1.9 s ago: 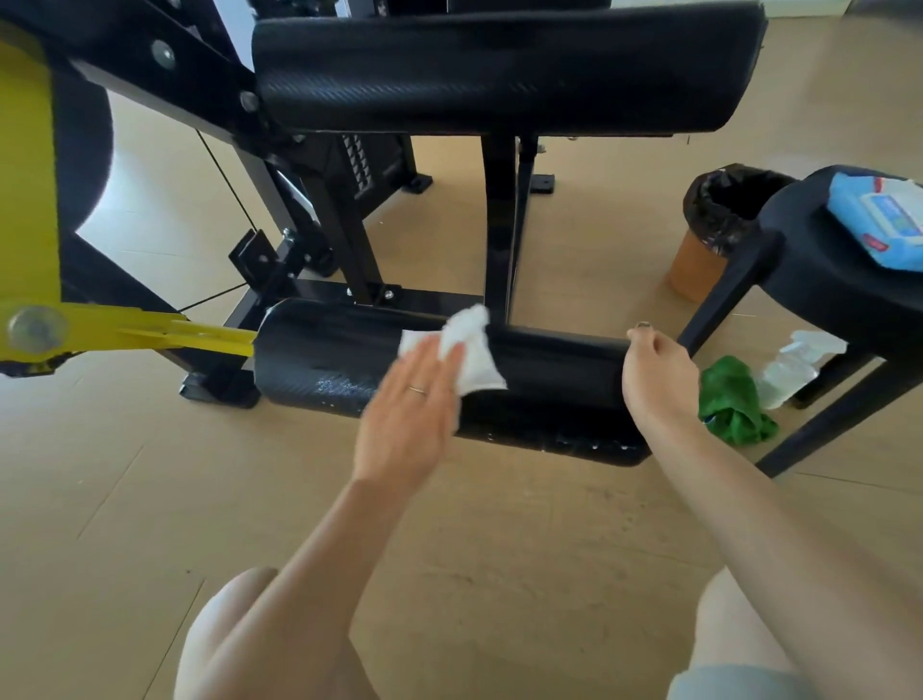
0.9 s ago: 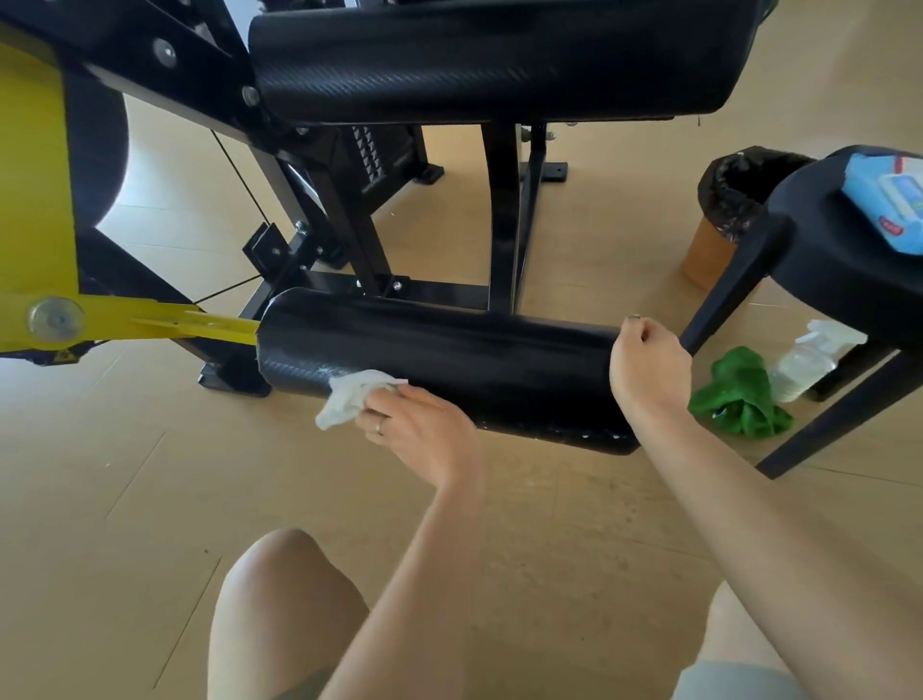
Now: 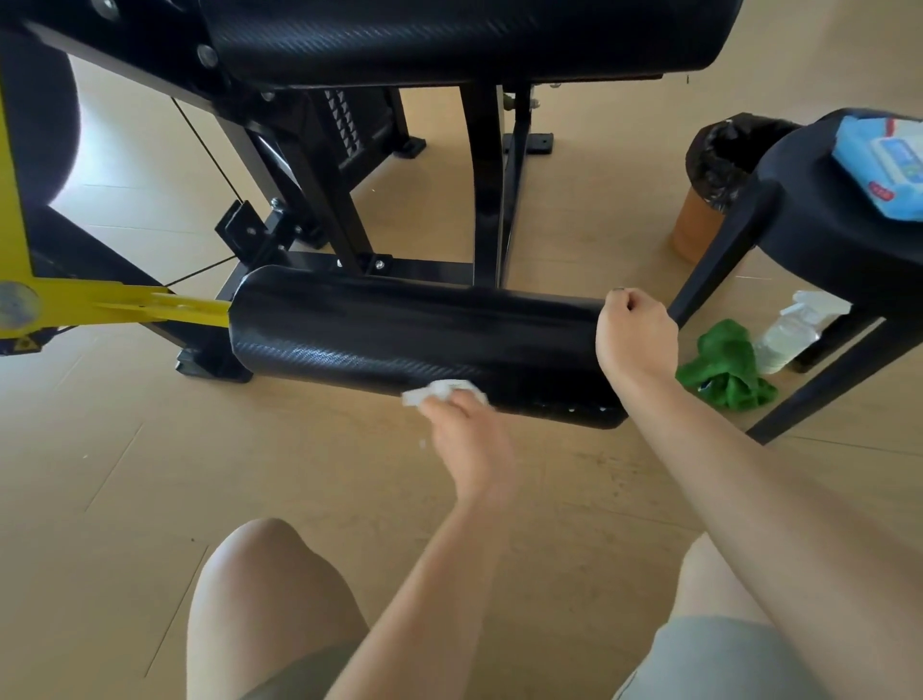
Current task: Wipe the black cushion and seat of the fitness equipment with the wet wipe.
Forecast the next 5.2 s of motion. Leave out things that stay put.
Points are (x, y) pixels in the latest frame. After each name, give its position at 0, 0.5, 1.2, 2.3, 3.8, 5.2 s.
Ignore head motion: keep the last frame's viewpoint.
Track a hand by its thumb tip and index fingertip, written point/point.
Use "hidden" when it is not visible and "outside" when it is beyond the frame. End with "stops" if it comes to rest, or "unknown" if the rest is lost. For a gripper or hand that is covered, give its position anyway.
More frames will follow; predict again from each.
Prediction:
white wet wipe: (444, 391) (561, 392) (601, 357) (464, 325) (626, 327) (656, 352)
left hand: (444, 398)/(457, 395) (573, 407)/(575, 421) (555, 390)/(573, 391) (469, 366)/(463, 370) (605, 371)/(617, 352) (618, 408)/(649, 365)
right hand: (629, 295)/(602, 316) (627, 293)/(605, 318) (630, 308)/(604, 335) (645, 291)/(601, 298) (635, 311)/(597, 328) (625, 334)/(612, 352)

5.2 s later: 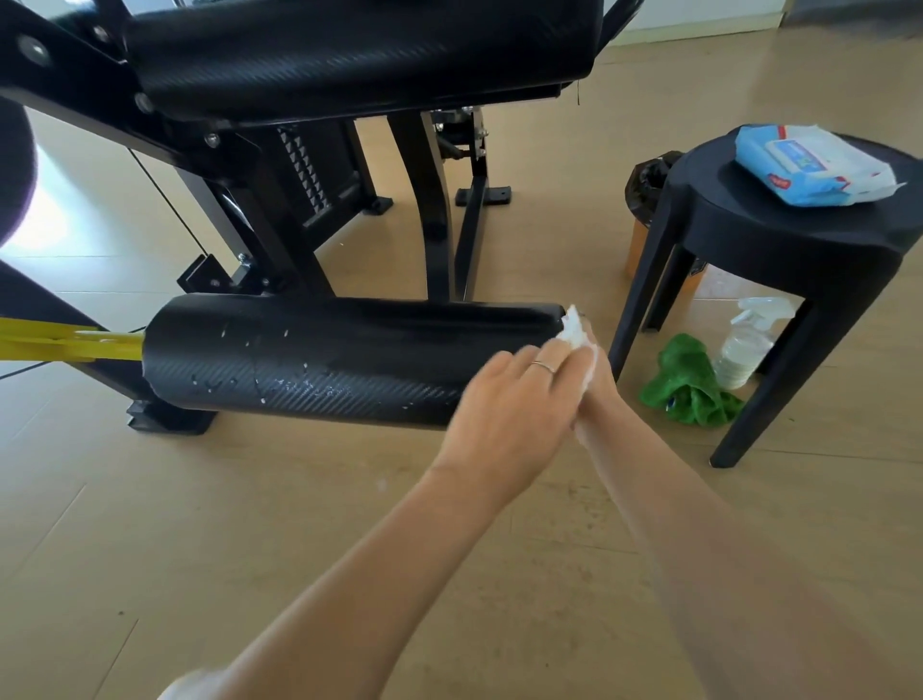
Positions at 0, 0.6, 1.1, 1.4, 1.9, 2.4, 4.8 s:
white wet wipe: (575, 336) (536, 365) (473, 355) (358, 351) (331, 335) (335, 337) (317, 387)
left hand: (545, 400)/(569, 350) (508, 383)/(507, 341) (443, 384)/(454, 319) (328, 379)/(324, 332) (297, 367)/(304, 319) (302, 358)/(319, 301) (309, 407)/(316, 408)
right hand: (561, 337)/(547, 353) (576, 306)/(541, 335) (587, 309)/(550, 326) (588, 291)/(558, 298) (506, 301)/(504, 316) (512, 303)/(509, 310) (514, 301)/(507, 303)

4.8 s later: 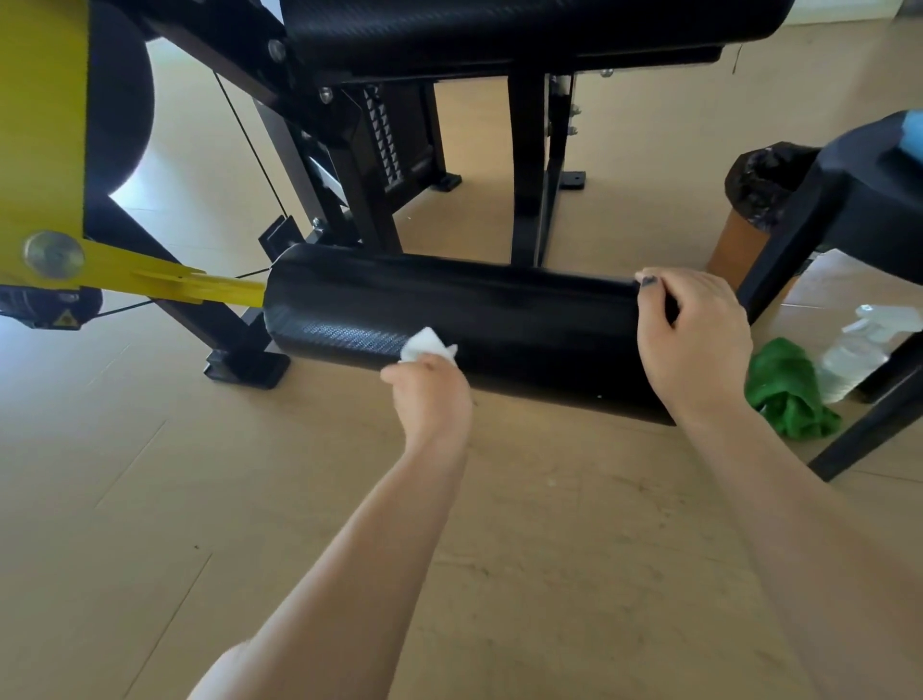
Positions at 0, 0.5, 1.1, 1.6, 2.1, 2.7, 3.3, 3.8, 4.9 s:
white wet wipe: (428, 348) (513, 366) (628, 392) (488, 352) (695, 344) (729, 325) (672, 330) (668, 337) (284, 273)
black cylindrical roller pad: (473, 329) (462, 325) (455, 323) (464, 325) (455, 326) (460, 326) (456, 325) (459, 324) (475, 332)
right hand: (658, 277)/(640, 280) (656, 275)/(632, 285) (653, 277)/(638, 308) (703, 242)/(640, 280) (691, 304)/(648, 346) (692, 287)/(670, 314) (701, 288)/(656, 310) (702, 269)/(663, 286) (673, 259)/(645, 298)

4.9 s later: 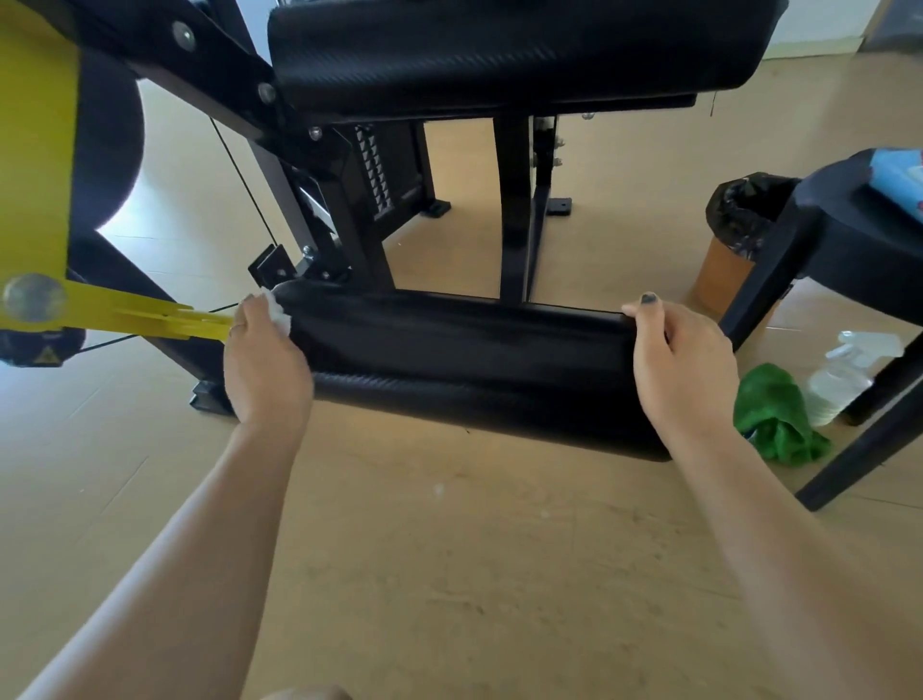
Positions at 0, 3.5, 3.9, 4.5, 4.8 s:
white wet wipe: (271, 312) (574, 160) hidden hidden hidden
black cylindrical roller pad: (464, 368) (452, 342) stops
left hand: (268, 341)/(264, 304) (569, 97)/(554, 154) unknown
right hand: (658, 299)/(632, 334) (668, 29)/(617, 99) unknown

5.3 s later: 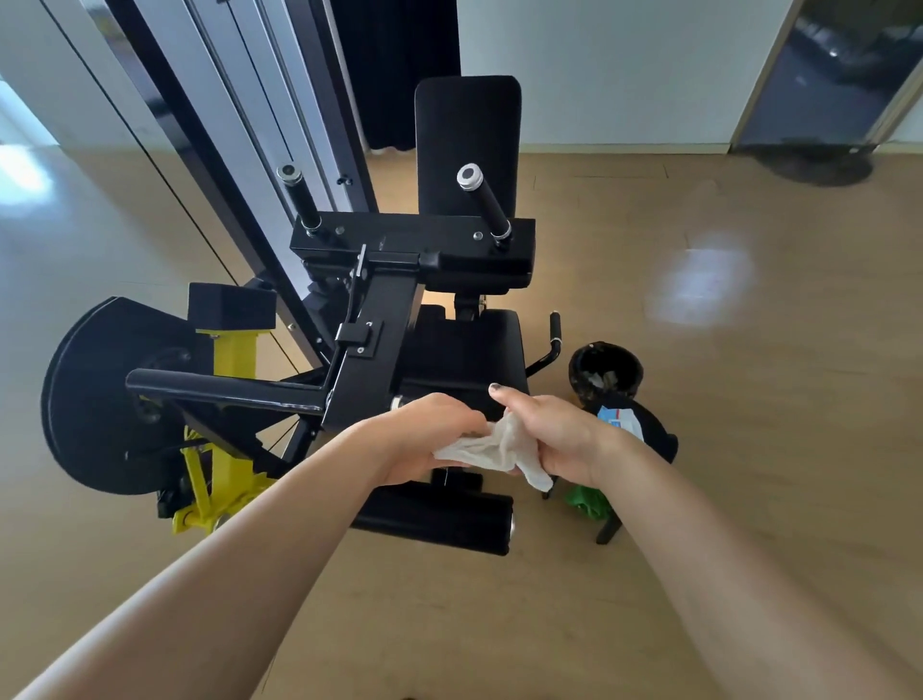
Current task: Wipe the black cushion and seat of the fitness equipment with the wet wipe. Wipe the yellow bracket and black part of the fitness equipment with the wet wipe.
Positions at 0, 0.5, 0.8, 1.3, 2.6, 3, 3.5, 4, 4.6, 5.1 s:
white wet wipe: (499, 449) (526, 417) (584, 397) (675, 333) outside outside outside outside outside outside
left hand: (483, 431)/(481, 438) (526, 405)/(512, 391) (572, 380)/(558, 377) (660, 316)/(649, 315) outside outside outside outside outside outside
right hand: (491, 389)/(488, 447) (529, 411)/(532, 398) (587, 418)/(567, 380) (679, 322)/(664, 315) outside outside outside outside outside outside

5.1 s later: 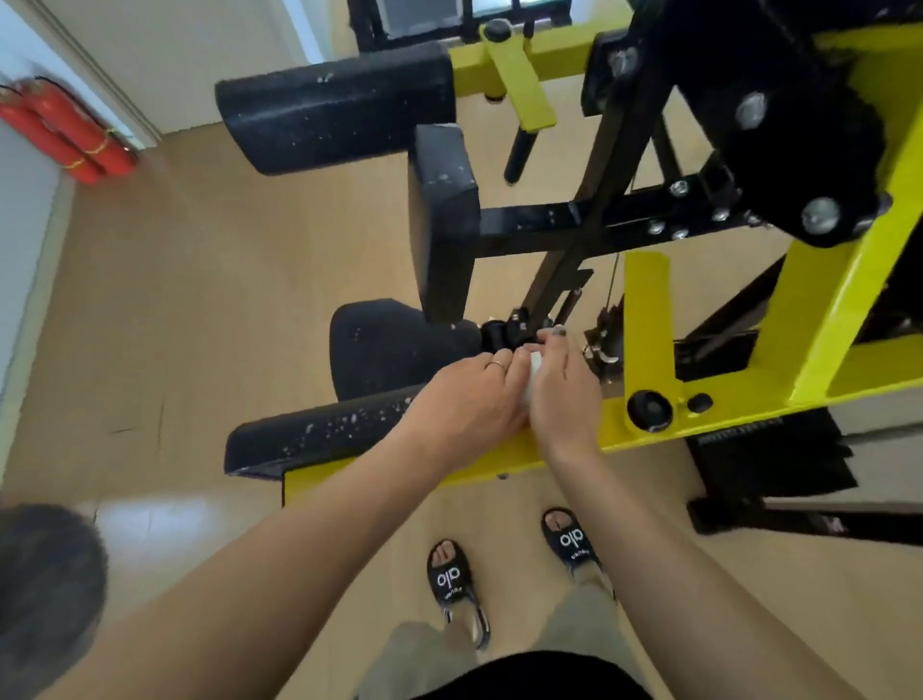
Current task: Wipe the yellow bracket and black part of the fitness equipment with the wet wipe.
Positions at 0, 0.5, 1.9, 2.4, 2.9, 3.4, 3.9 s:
white wet wipe: (534, 375) (429, 414) (349, 431) (393, 422) (396, 424) (387, 428) (541, 372)
left hand: (523, 409)/(532, 345) (419, 434)/(406, 388) (334, 457)/(338, 399) (384, 438)/(389, 375) (361, 462)/(376, 397) (374, 446)/(389, 385) (540, 372)/(542, 402)
right hand: (558, 333)/(532, 337) (559, 329)/(517, 328) (541, 368)/(536, 352) (539, 369)/(534, 353) (549, 365)/(534, 350) stops

